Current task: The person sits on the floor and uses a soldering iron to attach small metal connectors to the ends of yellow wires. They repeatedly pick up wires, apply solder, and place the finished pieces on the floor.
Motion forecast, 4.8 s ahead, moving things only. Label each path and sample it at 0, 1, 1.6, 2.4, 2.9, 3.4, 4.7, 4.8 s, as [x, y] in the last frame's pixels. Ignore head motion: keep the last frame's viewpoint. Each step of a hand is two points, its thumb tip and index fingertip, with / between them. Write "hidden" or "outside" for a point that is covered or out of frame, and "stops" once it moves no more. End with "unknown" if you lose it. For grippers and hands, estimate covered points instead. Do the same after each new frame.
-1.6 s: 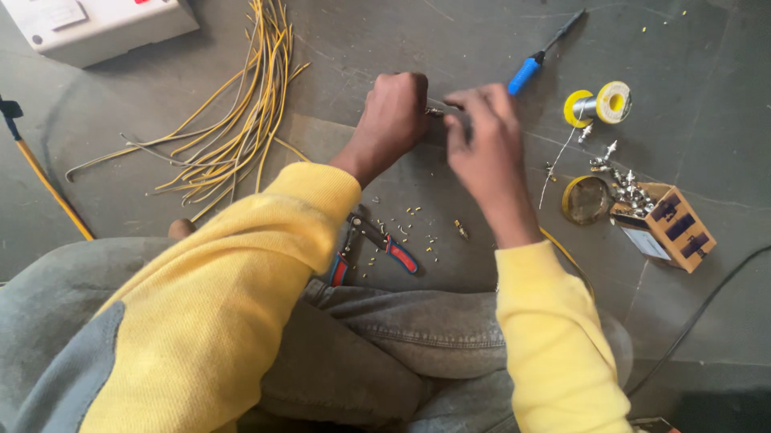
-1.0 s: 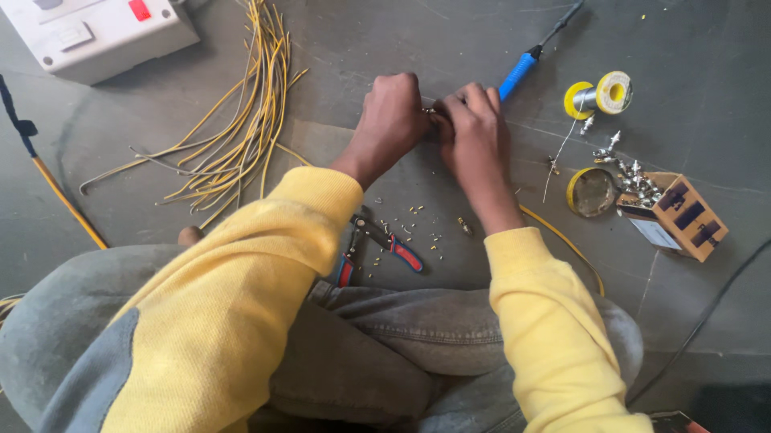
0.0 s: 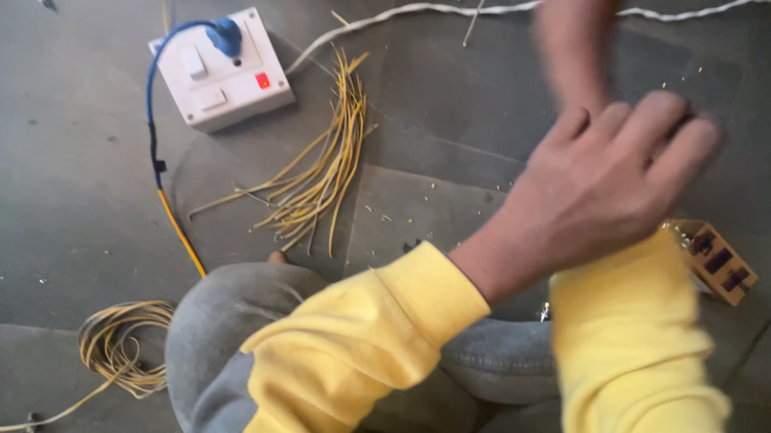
blue soldering iron: [578, 133] [578, 133] [578, 133] [578, 133] [578, 133] [578, 133] outside outside
yellow and grey wire piece: hidden [489, 129] [577, 171] [575, 183] [485, 182] [421, 117] stops
small metal connector: hidden hidden hidden [635, 194] [684, 168] [540, 144] [522, 162] [522, 162]
left hand: [648, 158]/[669, 133] [537, 91]/[531, 88] [625, 137]/[613, 125] [623, 159]/[608, 140] [525, 139]/[517, 136] [467, 129]/[465, 122] [467, 120]/[463, 114] [465, 120]/[462, 113]
right hand: [497, 11]/[501, 2] [579, 88]/[567, 88] [718, 177]/[714, 171] [609, 203]/[619, 190] [632, 165]/[650, 157] [526, 147]/[531, 145] outside outside

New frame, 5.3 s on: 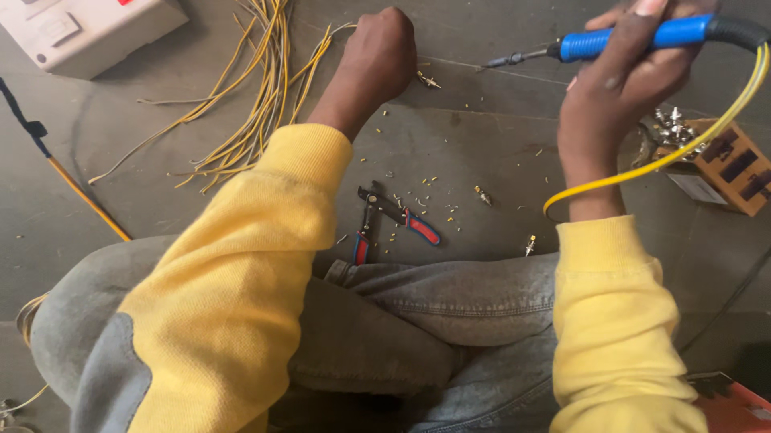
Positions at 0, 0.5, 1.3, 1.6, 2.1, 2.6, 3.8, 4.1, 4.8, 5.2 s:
blue soldering iron: [626, 38] [622, 37] [599, 43] [583, 38] [552, 41] [526, 49] [510, 56] [509, 60] [648, 19] [622, 21]
left hand: [402, 38]/[401, 44] [402, 49]/[405, 50] [406, 32]/[406, 36] [406, 34]/[405, 34] [408, 29]/[406, 27] [406, 30]/[406, 28] [400, 28]/[399, 30] [401, 29]/[400, 33] [398, 31]/[396, 27] [398, 32]/[397, 25]
right hand: [656, 3]/[635, 10] [640, 3]/outside [619, 6]/[608, 11] [596, 3]/[581, 16] [555, 9]/[550, 17] [518, 24]/[528, 29] [494, 36]/[508, 33] [486, 39]/[502, 41] outside outside

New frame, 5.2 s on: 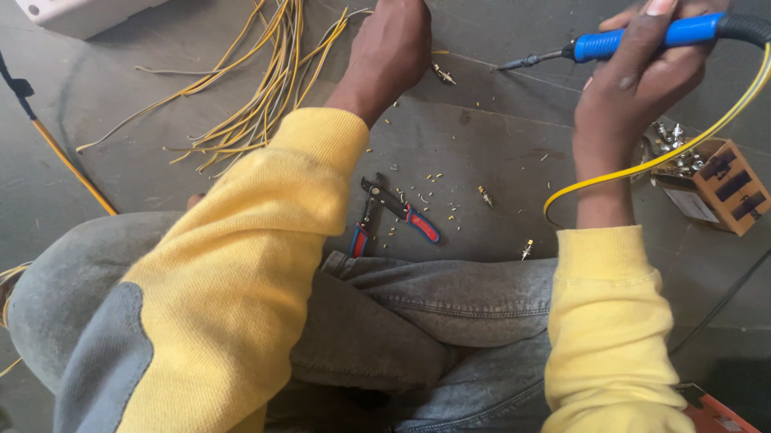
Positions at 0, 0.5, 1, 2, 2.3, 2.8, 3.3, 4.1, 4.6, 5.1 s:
blue soldering iron: [641, 37] [660, 25] [501, 63] [496, 64] [497, 64] [498, 64] [498, 63] [495, 59] [495, 62] [500, 52]
left hand: [415, 27]/[414, 21] [417, 30]/[414, 33] [419, 32]/[416, 32] [427, 30]/[422, 34] [428, 35]/[428, 40] [431, 32]/[432, 40] [430, 40]/[426, 47] [435, 46]/[437, 50] [434, 52]/[436, 52] [439, 48]/[442, 48]
right hand: [661, 0]/outside [655, 26]/[661, 4] [454, 91]/[466, 73] [455, 85]/[469, 71] [457, 84]/[472, 73] [457, 85]/[466, 70] [457, 84]/[468, 67] [467, 81]/[464, 66] [472, 80]/[462, 63] [480, 67]/[468, 51]

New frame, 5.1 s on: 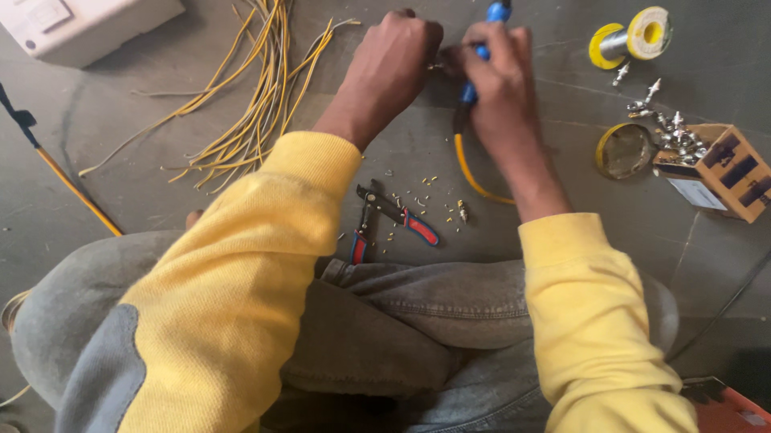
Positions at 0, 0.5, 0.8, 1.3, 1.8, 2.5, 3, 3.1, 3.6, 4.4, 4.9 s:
blue soldering iron: [484, 51] [620, 33] [581, 46] [595, 42] [587, 41] [575, 48] [606, 40] [595, 44] [587, 47] [636, 32] [655, 26]
small metal connector: [437, 67] [450, 58] [452, 61] [455, 60] [458, 58] stops
left hand: [425, 50]/[428, 49] [425, 45]/[429, 42] [431, 44]/[434, 41] [437, 40]/[439, 37] [433, 43]/[442, 39] [430, 46]/[436, 36] [430, 43]/[442, 25] [432, 40]/[448, 23] stops
right hand: [465, 66]/[452, 51] [624, 9]/outside [569, 25]/[601, 15] [587, 20]/[625, 5] [569, 20]/[613, 7] [562, 32]/[573, 25] [577, 25]/[589, 10] [581, 30]/[590, 14] [570, 30]/[589, 20] [621, 29]/[663, 5] [626, 44]/[631, 36]

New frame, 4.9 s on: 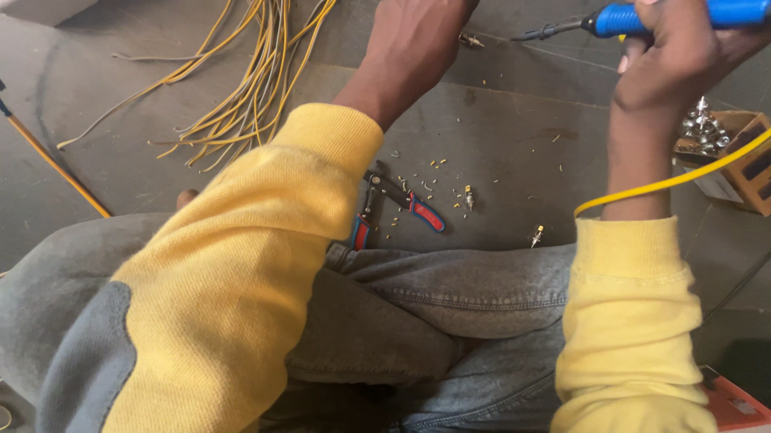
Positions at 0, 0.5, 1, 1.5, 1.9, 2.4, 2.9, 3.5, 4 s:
blue soldering iron: [675, 16] [681, 14] [663, 20] [629, 26] [607, 35] [589, 39] [608, 32] [609, 0] [520, 39]
right hand: [642, 34]/[649, 25] [654, 27]/[650, 23] [654, 2]/outside [614, 6]/outside [588, 21]/[596, 20] [572, 34]/[570, 28] [584, 19]/[600, 12] [588, 8]/outside [560, 27]/[534, 7]

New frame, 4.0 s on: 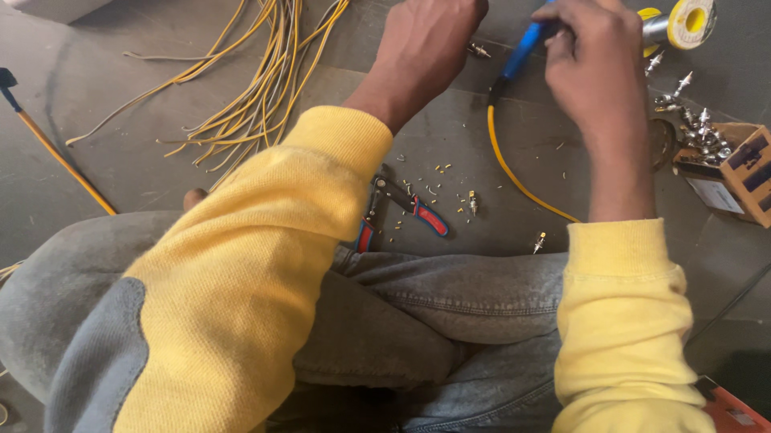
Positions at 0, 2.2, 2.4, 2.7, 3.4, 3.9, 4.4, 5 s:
blue soldering iron: [525, 48] [503, 86] stops
yellow and grey wire piece: [342, 7] [424, 34] [456, 4] outside hidden hidden hidden hidden
yellow and grey wire piece: hidden hidden hidden hidden hidden [367, 111] [574, 186] [556, 160]
small metal connector: [479, 51] [515, 40] [557, 19] outside hidden hidden hidden hidden
right hand: [566, 37]/[541, 18] [520, 54]/[526, 41] [560, 36]/[577, 23] outside [669, 178]/[667, 171] [649, 171]/[646, 164] [643, 166]/[638, 162] outside

